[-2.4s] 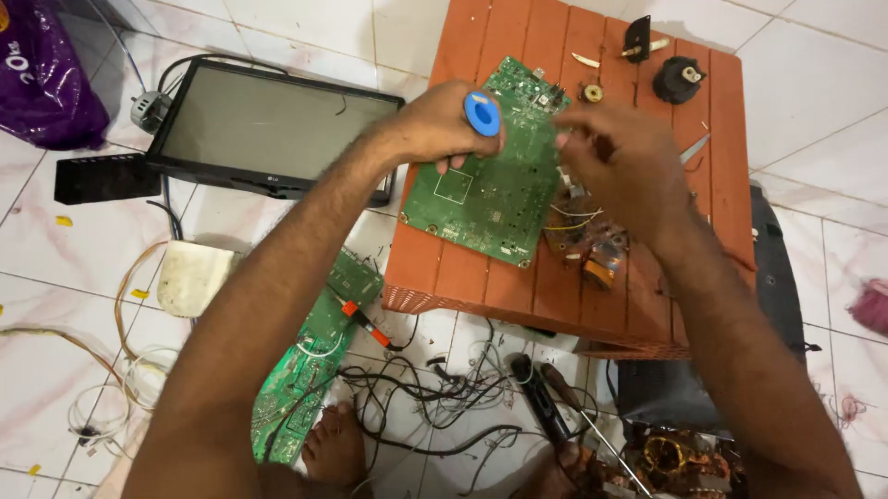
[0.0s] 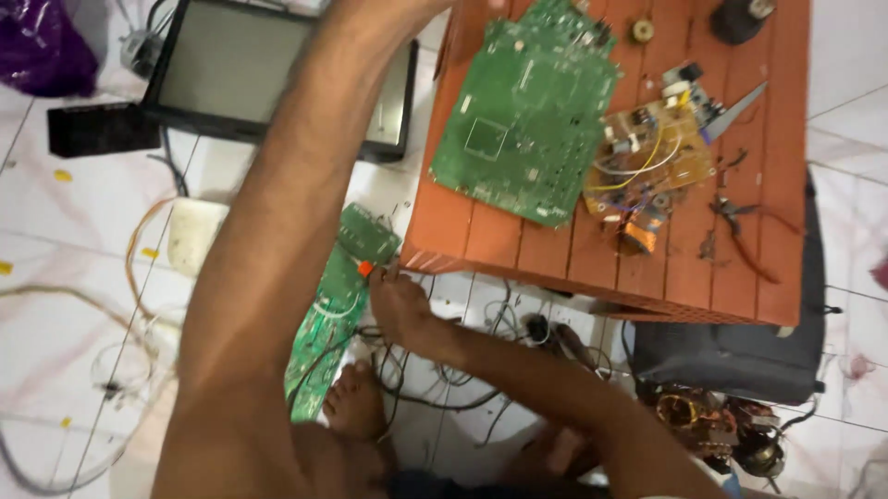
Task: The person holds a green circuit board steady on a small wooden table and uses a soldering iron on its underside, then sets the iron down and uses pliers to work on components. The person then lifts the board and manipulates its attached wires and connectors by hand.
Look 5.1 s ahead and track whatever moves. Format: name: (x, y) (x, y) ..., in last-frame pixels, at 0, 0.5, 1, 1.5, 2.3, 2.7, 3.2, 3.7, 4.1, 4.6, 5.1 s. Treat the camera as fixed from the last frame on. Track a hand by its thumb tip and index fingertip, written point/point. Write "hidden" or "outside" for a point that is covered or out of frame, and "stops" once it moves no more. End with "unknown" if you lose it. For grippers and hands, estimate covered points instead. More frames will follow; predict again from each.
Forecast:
soldering iron with orange collar: (366, 269) (351, 292) (555, 262) (641, 140) (607, 158) (604, 161) (604, 160) (602, 160) (605, 157) (602, 158) (594, 163)
right hand: (386, 285)/(387, 275) (363, 314)/(375, 305) (581, 298)/(551, 262) (647, 176)/(646, 157) (625, 196)/(630, 170) (623, 197)/(627, 171) (622, 198)/(627, 171) (620, 198)/(623, 174) (623, 196)/(626, 173) (621, 200)/(628, 173) (612, 206)/(620, 177)

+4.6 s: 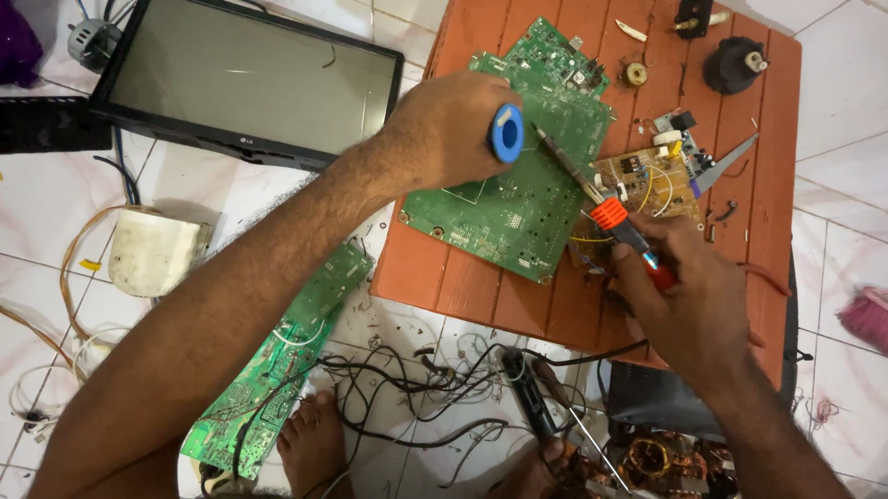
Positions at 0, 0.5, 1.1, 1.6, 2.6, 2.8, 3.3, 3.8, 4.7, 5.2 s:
left hand: (499, 148)/(489, 142) (500, 144)/(491, 140) (502, 144)/(494, 143) (498, 144)/(490, 140) (502, 138)/(492, 137) stops
right hand: (626, 257)/(635, 229) (615, 263)/(627, 232) (610, 263)/(621, 235) (609, 262)/(618, 233) (618, 257)/(625, 231) (617, 258)/(625, 231) (614, 259)/(622, 240) (617, 259)/(625, 232) (621, 256)/(634, 225) (616, 258)/(628, 229)

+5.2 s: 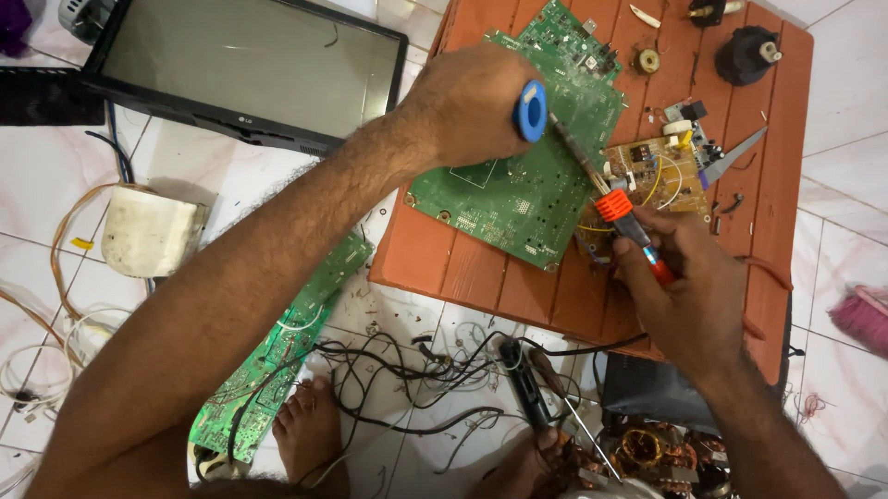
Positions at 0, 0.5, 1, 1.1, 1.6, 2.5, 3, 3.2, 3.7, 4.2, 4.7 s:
blue solder wire spool: (531, 111) (532, 113) (536, 112) (537, 110) (537, 107) (545, 108) (545, 106) (536, 102) (532, 93) (532, 91) (528, 87)
left hand: (521, 122)/(508, 123) (520, 121)/(511, 124) (525, 119)/(512, 124) (527, 117)/(512, 125) (527, 120)/(513, 116) (530, 113)/(520, 111) (523, 120)/(517, 108) (519, 124)/(512, 124) (521, 120)/(515, 116) (522, 118)/(514, 116) (516, 115)/(510, 105)

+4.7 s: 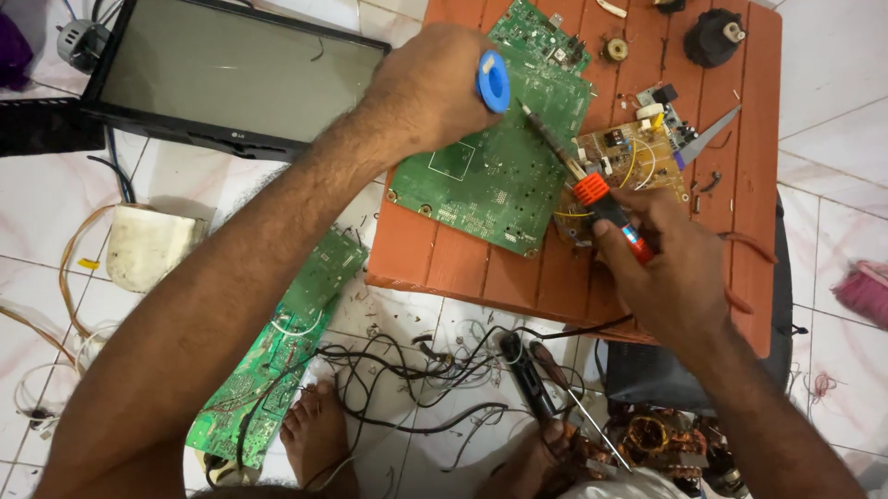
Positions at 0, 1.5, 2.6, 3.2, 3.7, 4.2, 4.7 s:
blue solder wire spool: (493, 82) (552, 134) (513, 107) (480, 89) stops
soldering iron with orange collar: (590, 189) (662, 126) (650, 114) (605, 193) (591, 193) stops
left hand: (484, 110)/(477, 101) (590, 187)/(562, 184) (523, 148)/(511, 137) (476, 127)/(460, 119) stops
right hand: (606, 233)/(619, 202) (620, 192)/(621, 179) (613, 176)/(615, 166) (621, 229)/(607, 235) (606, 225)/(598, 227) stops

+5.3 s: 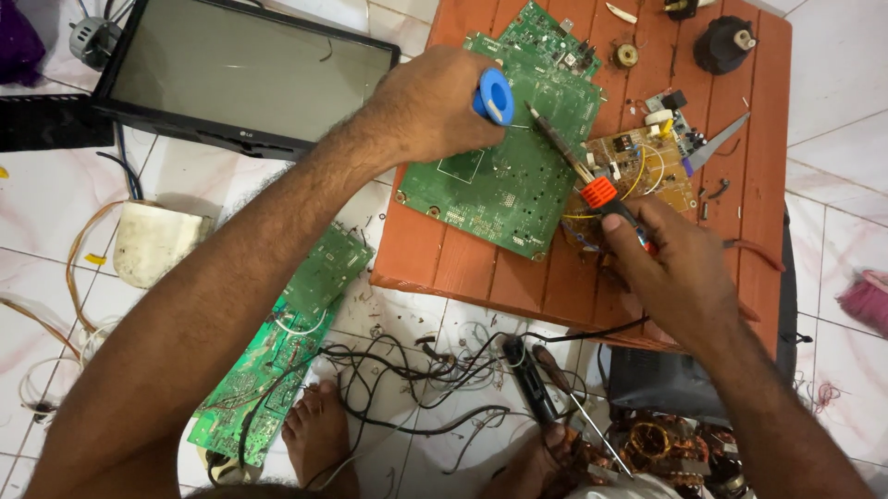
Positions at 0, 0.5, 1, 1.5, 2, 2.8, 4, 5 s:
blue solder wire spool: (494, 97) (495, 99) (496, 101) (498, 104) (502, 102) (504, 101) (514, 101) (520, 102)
right hand: (614, 228)/(613, 226) (613, 230)/(622, 210) (609, 229)/(625, 206) (613, 227)/(608, 216) (619, 224)/(611, 214) (616, 225)/(616, 209) stops

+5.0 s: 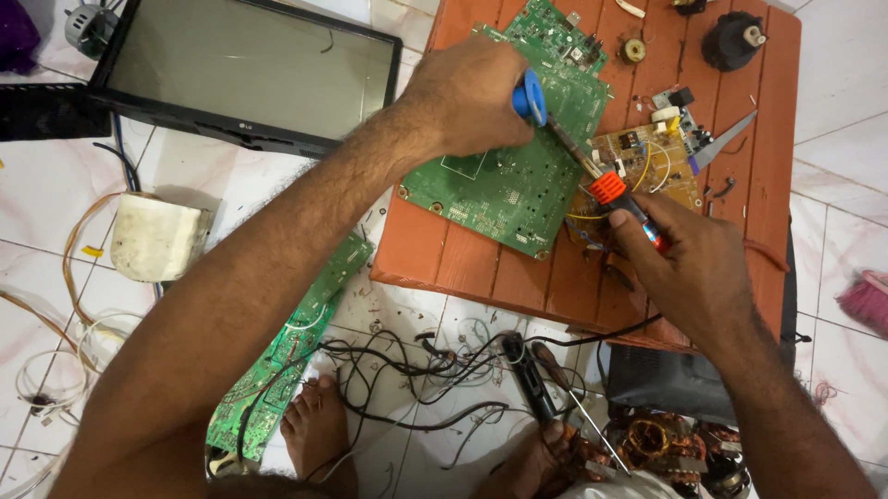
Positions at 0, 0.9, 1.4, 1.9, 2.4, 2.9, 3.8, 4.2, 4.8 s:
blue solder wire spool: (530, 98) (511, 82) (507, 68) (496, 34) outside outside (490, 113) (489, 132) (495, 134)
soldering iron with orange collar: (608, 189) (608, 185) (615, 186) (649, 177) (664, 194) (559, 298) (609, 234) (576, 229) (574, 231)
left hand: (510, 128)/(495, 120) (502, 120)/(490, 107) (494, 110)/(485, 100) (491, 84)/(485, 65) (458, 2)/outside outside (480, 147)/(471, 139) (480, 157)/(468, 158) (489, 156)/(466, 157)
right hand: (624, 222)/(621, 205) (628, 219)/(625, 208) (631, 222)/(629, 205) (660, 216)/(650, 205) (673, 232)/(651, 241) (564, 343)/(544, 311) (620, 275)/(611, 266) (592, 267)/(598, 245) (590, 267)/(598, 241)

